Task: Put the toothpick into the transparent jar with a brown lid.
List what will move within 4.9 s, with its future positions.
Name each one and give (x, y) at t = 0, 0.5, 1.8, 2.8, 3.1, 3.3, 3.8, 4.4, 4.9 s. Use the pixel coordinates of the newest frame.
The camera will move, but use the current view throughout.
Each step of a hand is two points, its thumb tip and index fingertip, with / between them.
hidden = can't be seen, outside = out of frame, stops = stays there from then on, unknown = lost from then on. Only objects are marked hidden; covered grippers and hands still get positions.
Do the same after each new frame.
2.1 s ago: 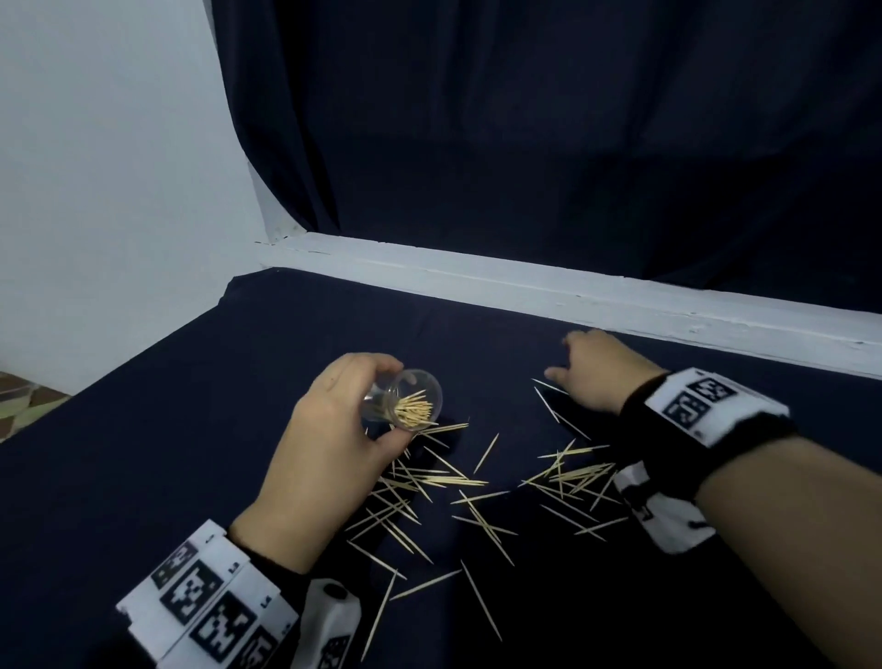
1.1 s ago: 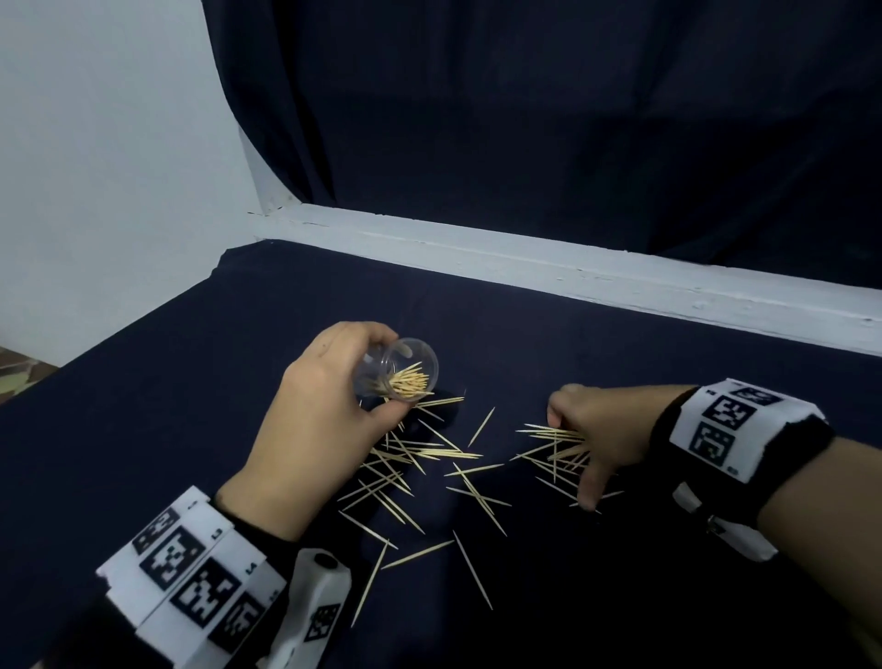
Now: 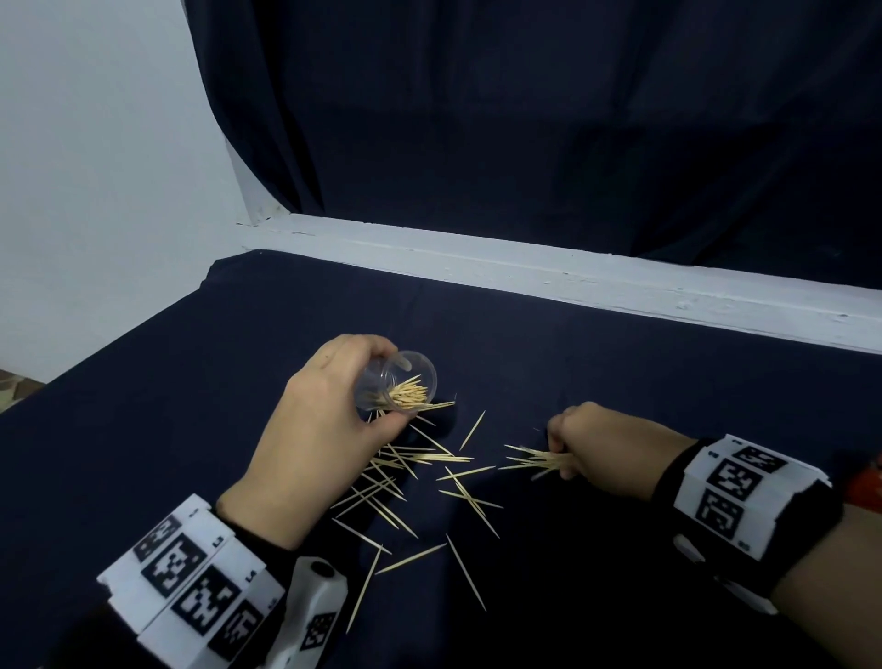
transparent toothpick jar: (397, 383) (395, 384) (414, 412) (400, 401) (398, 395) (399, 394) (391, 380) (374, 370) (359, 375)
bunch of toothpicks: (543, 461) (527, 460) (434, 367) (401, 403) (401, 402) (405, 400) hidden hidden hidden
left hand: (412, 415)/(398, 361) (410, 415)/(397, 363) (452, 438)/(421, 393) (440, 423)/(405, 388) (438, 425)/(404, 390) (436, 426)/(406, 384) (412, 407)/(401, 363) (386, 403)/(378, 349) (369, 406)/(358, 353)
right hand: (558, 465)/(553, 452) (564, 451)/(549, 448) (417, 348)/(409, 335) (408, 387)/(395, 366) (408, 388)/(400, 379) (409, 376)/(396, 345) (408, 396)/(398, 388) (401, 409)/(357, 380) (513, 406)/(503, 391)

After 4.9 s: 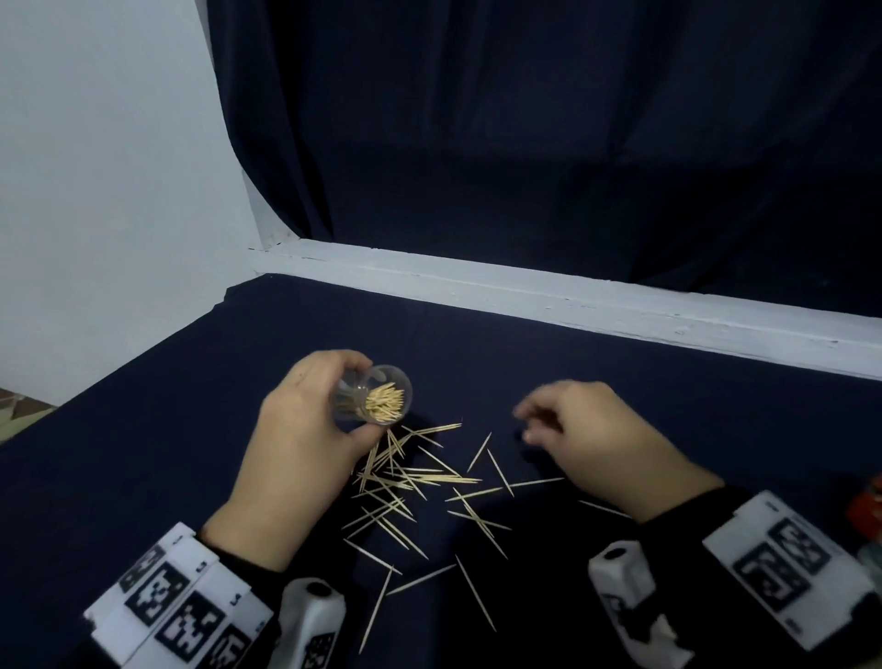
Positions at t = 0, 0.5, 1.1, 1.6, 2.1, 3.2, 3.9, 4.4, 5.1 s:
transparent toothpick jar: (373, 397) (356, 409) (357, 410) (357, 410) (357, 412) (358, 414) (353, 413) stops
bunch of toothpicks: hidden hidden hidden hidden (476, 511) (465, 506) hidden hidden (457, 495)
left hand: (382, 427)/(373, 376) (374, 441)/(364, 395) (377, 442)/(367, 399) (377, 442)/(365, 404) (377, 443)/(366, 402) (379, 447)/(369, 406) (374, 444)/(360, 405) stops
right hand: (520, 428)/(510, 413) (562, 492)/(558, 491) (532, 489)/(523, 495) (497, 458)/(470, 439) (503, 474)/(506, 464) (480, 527)/(480, 508) (450, 527)/(447, 504) (414, 514)/(409, 504) (377, 566)/(387, 553)

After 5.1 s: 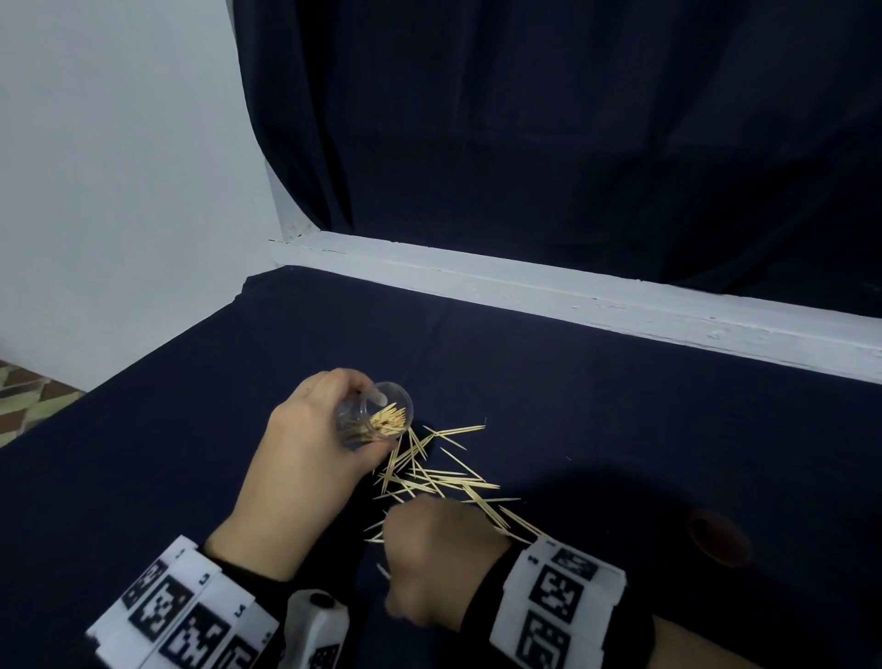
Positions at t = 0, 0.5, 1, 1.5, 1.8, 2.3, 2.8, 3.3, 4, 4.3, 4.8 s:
transparent toothpick jar: (375, 414) (373, 413) (374, 414) (380, 417) (372, 417) (369, 425) (397, 435) (409, 443) (404, 422) (406, 417) (393, 408)
bunch of toothpicks: (482, 502) (480, 509) (451, 492) (422, 508) (418, 508) (463, 476) (429, 444) (421, 448) (417, 426) (415, 424) hidden
left hand: (394, 448)/(383, 406) (395, 444)/(381, 406) (397, 445)/(382, 410) (400, 449)/(387, 412) (394, 447)/(381, 408) (380, 457)/(375, 422) (408, 463)/(405, 425) (429, 476)/(425, 424) (423, 457)/(417, 409) (423, 451)/(417, 402) (407, 449)/(408, 394)
right hand: (399, 573)/(410, 560) (492, 556)/(508, 480) (462, 486)/(467, 475) (449, 543)/(439, 489) (455, 509)/(448, 497) (490, 478)/(500, 488) (470, 438)/(472, 455) (443, 437)/(438, 432) (423, 440)/(408, 429) (427, 424)/(428, 419) (427, 451)/(391, 414)

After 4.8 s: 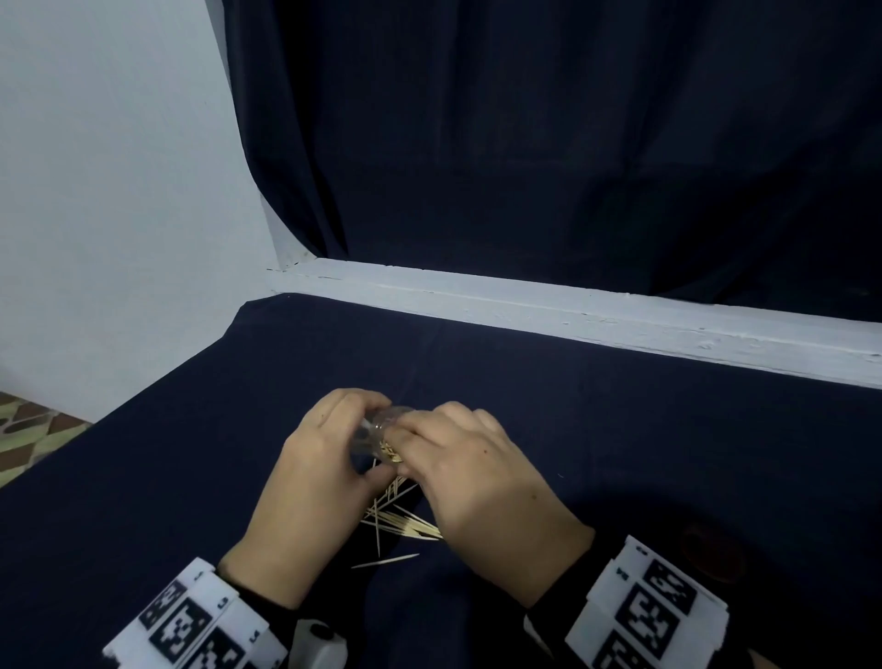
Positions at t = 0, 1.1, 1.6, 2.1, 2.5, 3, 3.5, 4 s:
transparent toothpick jar: (380, 433) (352, 439) (349, 441) (340, 442) (343, 442) (345, 443) stops
left hand: (396, 473)/(394, 419) (369, 470)/(358, 425) (360, 475)/(354, 429) (355, 475)/(346, 430) (360, 473)/(349, 430) (362, 473)/(352, 431) (364, 472)/(351, 429) (372, 473)/(357, 436)
right hand: (413, 475)/(377, 440) (485, 555)/(534, 518) (490, 524)/(493, 515) (493, 527)/(498, 516) (467, 495)/(488, 494) (443, 497)/(443, 507) (426, 551)/(414, 496) (402, 539)/(412, 499)

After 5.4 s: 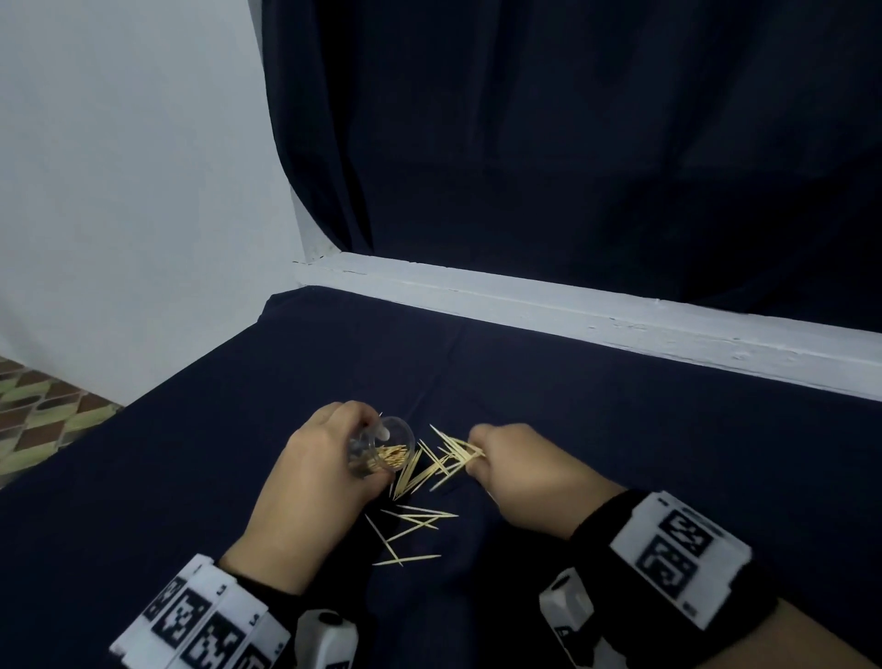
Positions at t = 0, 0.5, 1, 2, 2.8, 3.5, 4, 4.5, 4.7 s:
transparent toothpick jar: (382, 447) (404, 459) (412, 463) (345, 441) (353, 443) (360, 446) (378, 449) (421, 470) (420, 468)
bunch of toothpicks: (458, 454) (427, 463) (431, 469) hidden hidden hidden hidden hidden hidden
small bunch of toothpicks: (419, 517) (419, 517) (419, 517) (419, 517) (403, 516) (403, 525) (459, 482) (439, 461) (432, 468)
left hand: (390, 476)/(387, 443) (411, 487)/(411, 445) (428, 491)/(420, 444) (368, 472)/(346, 435) (373, 474)/(352, 432) (378, 476)/(357, 434) (394, 474)/(378, 439) (437, 495)/(427, 443) (441, 499)/(426, 446)
right hand: (468, 463)/(477, 466) (455, 445)/(448, 459) (427, 455)/(412, 443) (464, 534)/(461, 521) (421, 538)/(408, 483) (430, 526)/(430, 521) (463, 486)/(470, 492) (443, 445)/(440, 454) (444, 447)/(436, 447)

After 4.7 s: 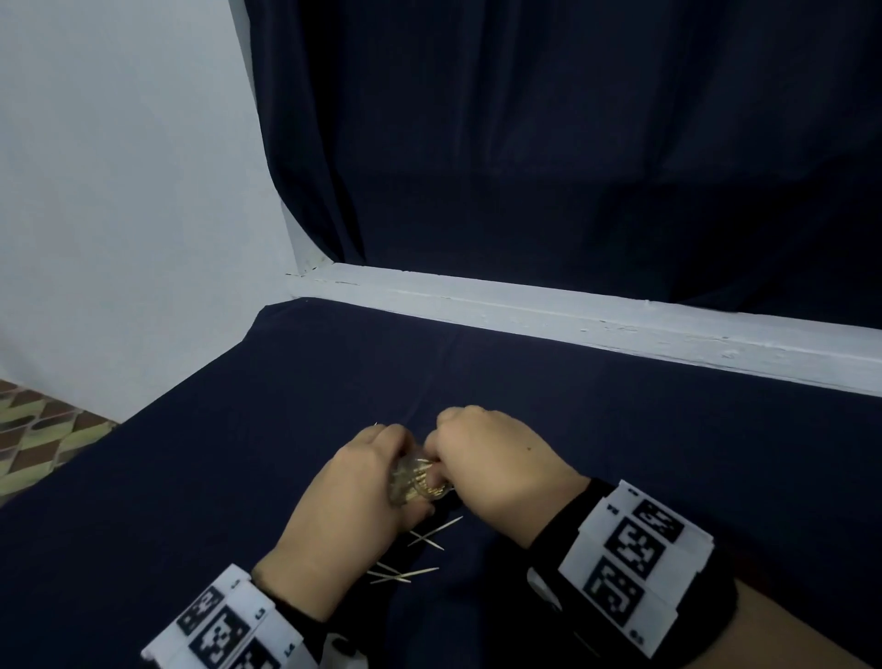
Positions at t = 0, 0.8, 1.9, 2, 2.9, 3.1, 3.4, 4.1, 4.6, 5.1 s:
transparent toothpick jar: (415, 477) (357, 456) (372, 463) (379, 465) (335, 459) (329, 459) (330, 459) (335, 458) (345, 458) (358, 460)
few toothpicks: (404, 575) (404, 575) (418, 448) (409, 457) hidden hidden hidden hidden hidden hidden
small bunch of toothpicks: hidden hidden (384, 573) (384, 573) (375, 573) (367, 559) (348, 568) (407, 506) (440, 472) (437, 466)
left hand: (436, 507)/(420, 455) (385, 488)/(359, 446) (389, 497)/(376, 451) (394, 498)/(382, 451) (355, 490)/(333, 448) (348, 489)/(326, 448) (350, 491)/(325, 448) (359, 488)/(333, 445) (367, 487)/(344, 445) (376, 487)/(356, 447)
right hand: (437, 456)/(430, 456) (440, 587)/(433, 513) (436, 442)/(434, 455) (429, 443)/(420, 459) (414, 557)/(405, 562) (374, 562)/(394, 533) (351, 612)/(369, 548) (449, 467)/(455, 464) (453, 497)/(454, 466) (482, 471)/(475, 471)

